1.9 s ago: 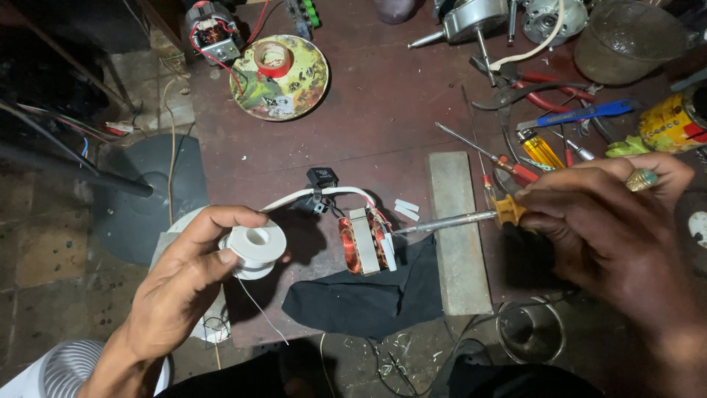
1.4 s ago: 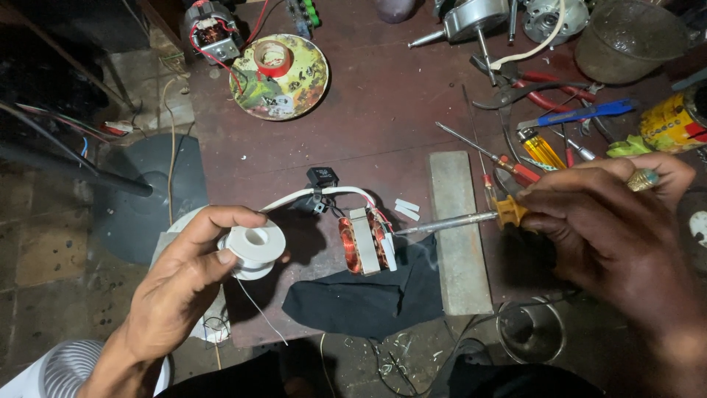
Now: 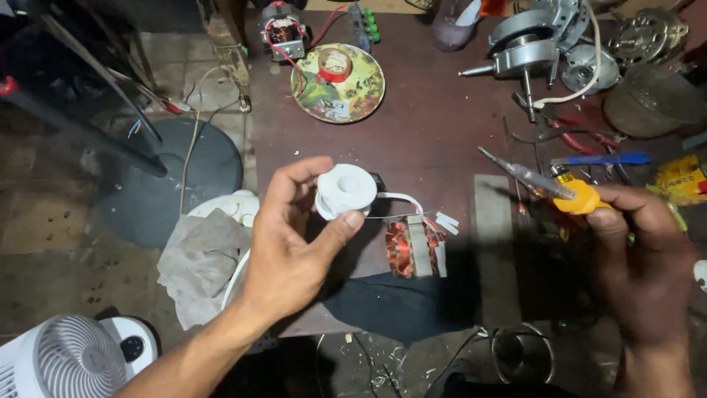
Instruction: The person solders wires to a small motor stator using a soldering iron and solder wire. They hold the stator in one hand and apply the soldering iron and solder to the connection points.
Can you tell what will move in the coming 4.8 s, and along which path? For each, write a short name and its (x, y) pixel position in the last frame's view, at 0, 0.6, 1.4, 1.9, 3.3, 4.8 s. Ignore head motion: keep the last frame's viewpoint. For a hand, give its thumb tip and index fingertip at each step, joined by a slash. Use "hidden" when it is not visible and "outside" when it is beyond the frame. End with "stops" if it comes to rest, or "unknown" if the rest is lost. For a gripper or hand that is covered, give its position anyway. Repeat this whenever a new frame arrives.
white spool of solder wire: (346, 191) (333, 198) (272, 192) (256, 198) (375, 183) (398, 174)
yellow-handled soldering iron: (576, 198) (550, 195) (494, 197) (487, 191) (611, 230) (520, 177)
left hand: (358, 217)/(330, 165) (347, 220)/(312, 168) (283, 220)/(260, 162) (265, 224)/(244, 168) (367, 209)/(368, 155) (388, 194)/(396, 137)
right hand: (602, 208)/(596, 193) (557, 213)/(546, 220) (459, 233)/(477, 220) (452, 227)/(473, 216) (689, 253)/(627, 214) (570, 151)/(525, 156)

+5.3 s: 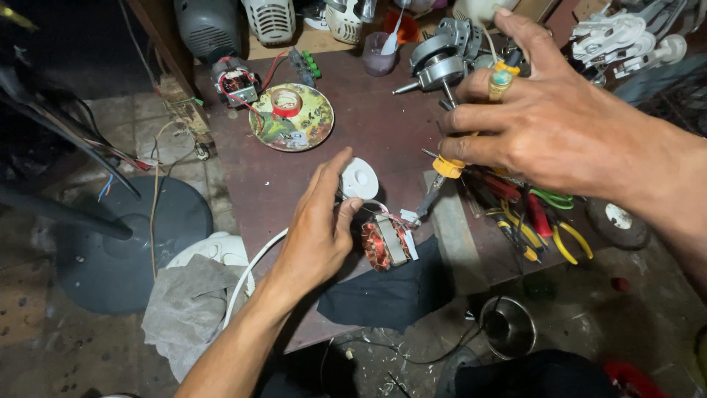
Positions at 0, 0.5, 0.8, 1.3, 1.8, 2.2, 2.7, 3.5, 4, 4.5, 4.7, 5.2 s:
right hand: (475, 135)/(441, 136) (467, 139)/(437, 139) (471, 135)/(438, 138) (470, 137)/(440, 139) (471, 137)/(444, 138) (477, 130)/(437, 137) (465, 132)/(436, 137) (466, 132)/(437, 137) (464, 135)/(439, 139) (463, 131)/(437, 136) stops

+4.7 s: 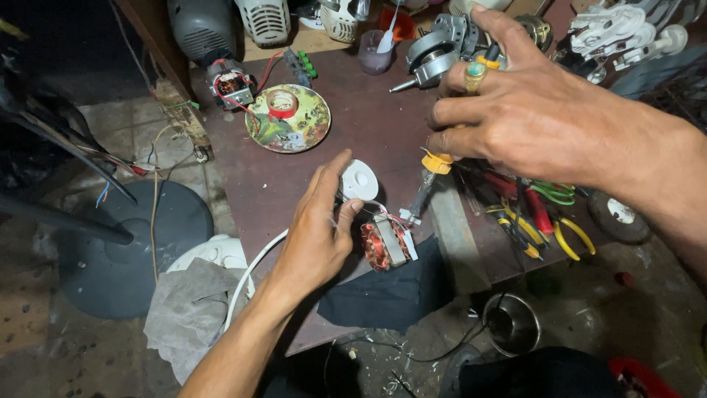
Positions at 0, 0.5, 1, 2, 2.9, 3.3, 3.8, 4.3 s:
white spool of solder wire: (357, 182) (358, 182) (360, 183) (358, 183) (339, 184) (272, 251) (319, 270) (325, 276)
yellow-handled soldering iron: (436, 163) (437, 163) (436, 164) (435, 163) (497, 141) (533, 207) (511, 206) (506, 209)
left hand: (356, 200)/(350, 154) (356, 201)/(351, 155) (357, 201)/(352, 157) (355, 201)/(350, 155) (340, 205)/(322, 157) (271, 266)/(269, 230) (325, 291)/(318, 265) (334, 300)/(322, 257)
right hand: (453, 130)/(432, 133) (454, 128)/(433, 133) (454, 132)/(430, 137) (456, 140)/(439, 138) (560, 165)/(497, 116) (545, 222)/(547, 215) (523, 221)/(524, 205) (519, 221)/(519, 204)

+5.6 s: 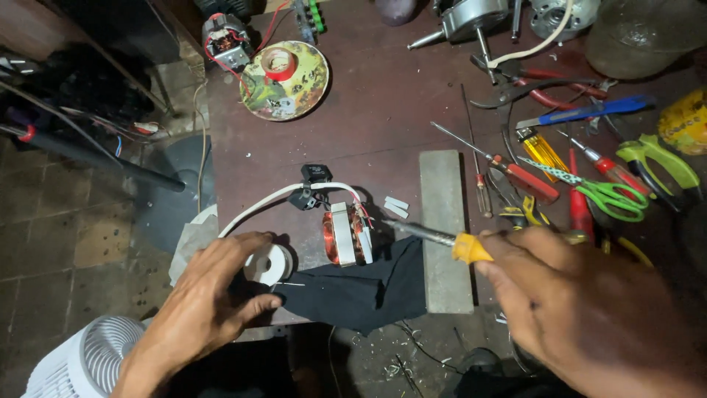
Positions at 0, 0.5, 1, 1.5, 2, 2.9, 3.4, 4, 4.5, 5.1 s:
white spool of solder wire: (268, 264) (268, 265) (269, 264) (270, 264) (267, 264) (237, 261) stops
yellow-handled soldering iron: (470, 249) (447, 254) (445, 253) (449, 253) (486, 244) (478, 255) (476, 250) (487, 250) stops
left hand: (280, 304)/(273, 244) (275, 299)/(270, 244) (276, 297)/(272, 245) (276, 298)/(273, 245) (270, 292)/(269, 247) (302, 298)/(276, 216) (334, 277)/(312, 215) (349, 272)/(325, 217) stops
right hand: (493, 274)/(481, 234) (465, 274)/(460, 244) (465, 273)/(458, 244) (467, 272)/(461, 244) (513, 268)/(487, 225) (502, 271)/(490, 248) (501, 267)/(492, 241) (512, 266)/(502, 243) (517, 267)/(503, 241) (511, 269)/(499, 248)

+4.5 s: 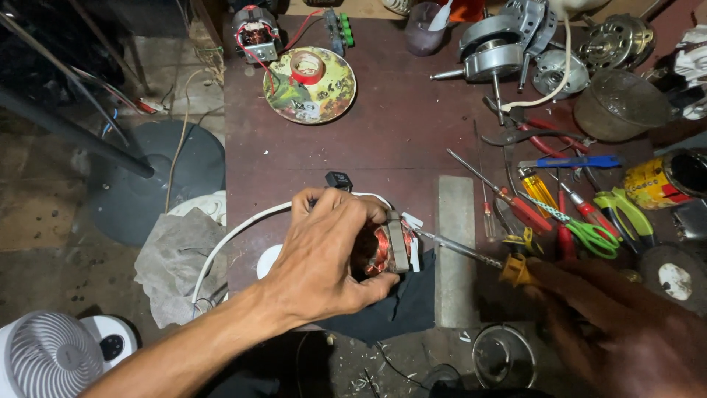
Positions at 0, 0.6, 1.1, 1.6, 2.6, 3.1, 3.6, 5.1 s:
right hand: (542, 290)/(534, 267) (538, 292)/(531, 272) (539, 291)/(532, 270) (547, 307)/(535, 292) (538, 295)/(532, 268) (558, 311)/(533, 287) (548, 308)/(537, 292) (546, 304)/(535, 290)

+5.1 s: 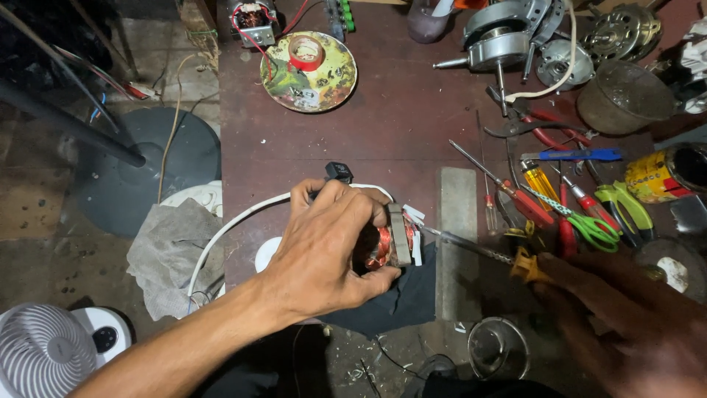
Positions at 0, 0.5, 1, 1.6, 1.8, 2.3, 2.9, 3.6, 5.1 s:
yellow-handled soldering iron: (526, 266) (529, 268) (525, 264) (525, 262) (525, 263) (526, 262) (526, 261) (526, 258) (542, 270)
right hand: (552, 299)/(540, 285) (553, 295)/(548, 284) (543, 289)/(540, 265) (546, 290)/(540, 263) (547, 293)/(541, 264) (546, 284)/(545, 264) (561, 290)/(544, 260) (556, 287)/(546, 257) (560, 304)/(562, 275)

